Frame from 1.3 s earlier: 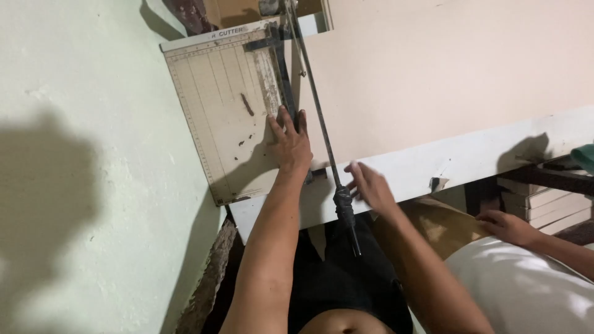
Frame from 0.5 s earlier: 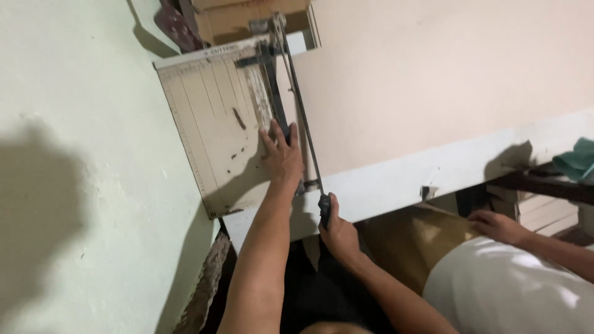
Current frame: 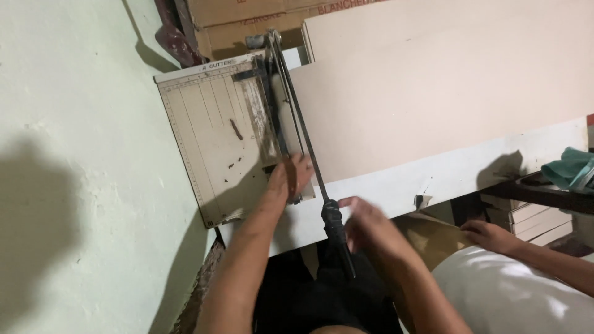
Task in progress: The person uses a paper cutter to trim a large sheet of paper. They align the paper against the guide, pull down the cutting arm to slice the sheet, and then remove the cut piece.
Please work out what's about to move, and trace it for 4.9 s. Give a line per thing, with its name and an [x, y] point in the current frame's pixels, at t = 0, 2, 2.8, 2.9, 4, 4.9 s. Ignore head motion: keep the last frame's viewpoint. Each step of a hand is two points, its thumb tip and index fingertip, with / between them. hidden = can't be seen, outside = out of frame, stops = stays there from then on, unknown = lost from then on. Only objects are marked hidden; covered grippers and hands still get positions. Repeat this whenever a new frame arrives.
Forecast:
large beige paper sheet: [441, 97] [441, 97] [434, 94] [433, 96] [441, 99] [427, 93]
beige paper strip: [293, 135] [207, 133] stops
beige paper strip: hidden [301, 122] [228, 112] stops
beige paper strip: hidden hidden hidden hidden [282, 126] [225, 127]
left hand: [293, 177]/[305, 167] [300, 163]/[301, 153] [300, 167]/[289, 127] [297, 166]/[287, 127] [305, 184]/[299, 188] [298, 166]/[288, 124]
right hand: [350, 201]/[342, 195] [352, 191]/[349, 185] [346, 163]/[342, 172] [344, 164]/[342, 176] [368, 155]/[373, 167] [337, 175]/[337, 184]

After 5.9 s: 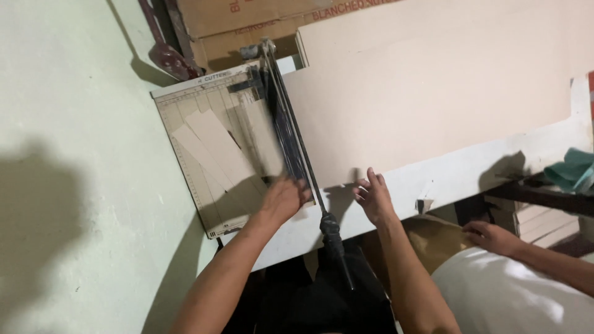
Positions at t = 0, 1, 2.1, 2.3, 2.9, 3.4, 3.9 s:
paper cutter blade arm with black handle: [310, 172] [305, 163] [310, 168] [310, 168] [310, 168] [296, 150] [306, 162]
large beige paper sheet: [427, 107] [412, 109] [421, 121] [404, 123] [406, 110] stops
beige paper strip: [265, 144] [227, 146] [227, 146] [227, 146] [227, 146] hidden hidden
left hand: [298, 194]/[295, 201] [297, 183]/[282, 136] [275, 186]/[277, 177] [292, 170]/[282, 146] [296, 184]/[285, 138] [296, 184]/[284, 138] [300, 176]/[290, 140]
right hand: [367, 168]/[371, 175] [308, 243]/[328, 201] [362, 188]/[364, 195] [349, 188]/[350, 192] [336, 185]/[338, 197] [320, 231]/[325, 204] [320, 244]/[336, 208]

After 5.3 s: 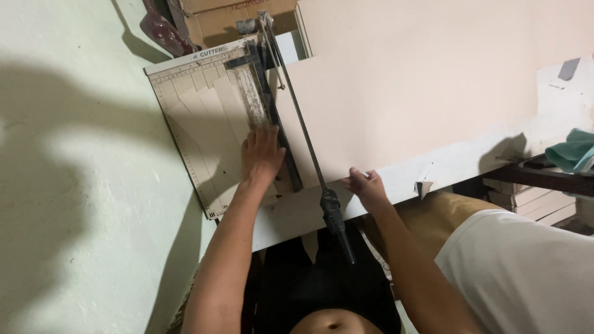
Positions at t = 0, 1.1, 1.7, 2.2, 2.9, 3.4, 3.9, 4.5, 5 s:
paper cutter blade arm with black handle: [309, 147] [303, 135] [303, 138] [310, 151] [310, 151] [310, 151] [310, 151] [301, 133] [307, 149]
large beige paper sheet: [404, 107] [395, 122] [395, 122] [395, 122] [407, 119] [400, 111] [401, 117] [412, 98] [412, 98]
beige paper strip: hidden [289, 111] [289, 111] [293, 128] [240, 125] [240, 125] hidden hidden hidden
left hand: [284, 150]/[275, 129] [289, 158]/[283, 123] [290, 156]/[283, 121] [296, 165]/[307, 155] [280, 155]/[275, 146] [301, 162]/[290, 127] [299, 168]/[284, 127] [298, 168]/[285, 125] [301, 179]/[310, 167]
right hand: [354, 167]/[363, 172] [319, 224]/[327, 190] [317, 218]/[325, 189] [351, 182]/[337, 175] [363, 173]/[371, 180] [352, 164]/[350, 171] [344, 161]/[343, 174] [322, 221]/[330, 191] [351, 199]/[342, 185]

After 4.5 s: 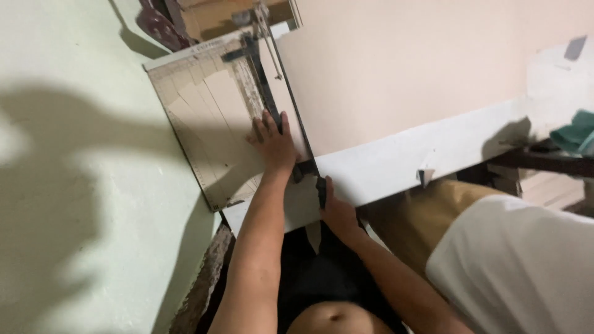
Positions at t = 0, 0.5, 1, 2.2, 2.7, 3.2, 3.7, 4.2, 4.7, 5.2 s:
paper cutter blade arm with black handle: [298, 121] [305, 137] [305, 137] [305, 137] [301, 131] [307, 134] [307, 134] [307, 134] [300, 128] [307, 136]
large beige paper sheet: [404, 74] [404, 74] [404, 74] [393, 82] [401, 81] [401, 81] [384, 84] [389, 76] stops
beige paper strip: [283, 97] [284, 108] [243, 122] [235, 115] [235, 115] hidden hidden hidden hidden hidden
beige paper strip: hidden hidden hidden hidden [281, 101] [254, 117] [233, 113] stops
left hand: [297, 157]/[281, 114] [300, 167]/[309, 155] [277, 157]/[277, 153] [296, 153]/[282, 113] [298, 151]/[284, 112] [297, 167]/[292, 173] [303, 143]/[289, 112] [297, 149]/[280, 107] [300, 150]/[281, 110] [262, 129]/[241, 110]
right hand: [323, 208]/[329, 177] [349, 183]/[340, 171] [366, 161]/[366, 157] [335, 162]/[336, 167] [323, 210]/[331, 175] [371, 135]/[371, 143] [349, 145]/[346, 154] [330, 187]/[335, 161] [331, 214]/[328, 180] [339, 218]/[349, 172]

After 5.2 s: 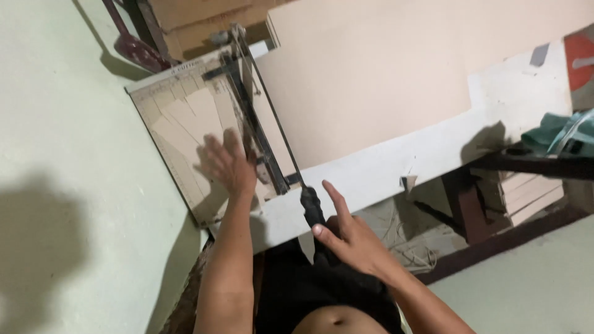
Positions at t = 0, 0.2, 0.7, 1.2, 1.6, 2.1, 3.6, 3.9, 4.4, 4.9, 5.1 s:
paper cutter blade arm with black handle: [287, 148] [287, 146] [287, 146] [287, 146] [287, 146] [287, 146] [281, 134] [284, 148] stops
large beige paper sheet: [367, 93] [367, 93] [367, 93] [367, 93] [367, 93] [356, 111] [358, 90] stops
beige paper strip: [213, 125] [222, 123] [205, 122] [190, 130] [190, 130] hidden hidden hidden hidden hidden hidden
beige paper strip: [272, 130] [272, 130] [272, 130] [265, 120] [228, 117] [191, 130] [184, 116] [184, 116] [184, 116] hidden hidden
beige paper strip: hidden hidden hidden hidden hidden hidden [266, 114] [270, 119] [224, 161] [192, 138] [195, 136]
left hand: [244, 142]/[222, 125] [235, 151]/[209, 136] [231, 150]/[196, 139] [246, 148]/[220, 134] [251, 152]/[230, 150] [232, 158]/[192, 150] [280, 162]/[262, 118] [284, 166]/[282, 141] [271, 193]/[270, 199] [244, 179]/[246, 179] [232, 178]/[233, 178]
right hand: [317, 228]/[326, 182] [328, 202]/[327, 179] [326, 158]/[335, 163] [290, 165]/[294, 161] [306, 175]/[308, 177] [336, 166]/[336, 180] [307, 217]/[310, 184] [319, 191]/[318, 170] [285, 119]/[282, 123] [294, 129]/[289, 130] [331, 162]/[336, 171]

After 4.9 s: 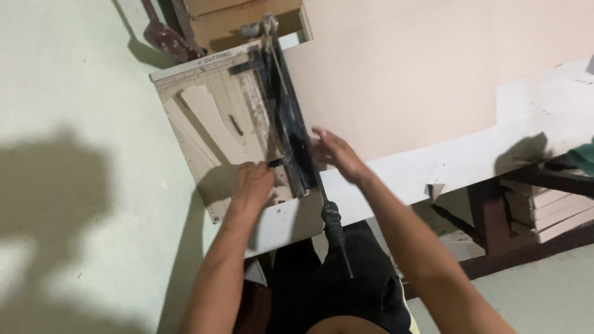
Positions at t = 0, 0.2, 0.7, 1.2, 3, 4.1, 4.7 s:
large beige paper sheet: [394, 96] [394, 96] [391, 125] [377, 106] [474, 130] [392, 122] [377, 98]
left hand: [266, 177]/[267, 177] [254, 176]/[255, 175] [240, 182]/[246, 180] [305, 165]/[289, 121] [278, 196]/[273, 185] [288, 168]/[285, 158] [303, 159]/[289, 115]
right hand: [323, 130]/[316, 129] [357, 165]/[360, 174] [361, 172]/[360, 184] [348, 162]/[346, 175] [564, 64]/[566, 59] [368, 179]/[368, 191] [344, 157]/[340, 170]

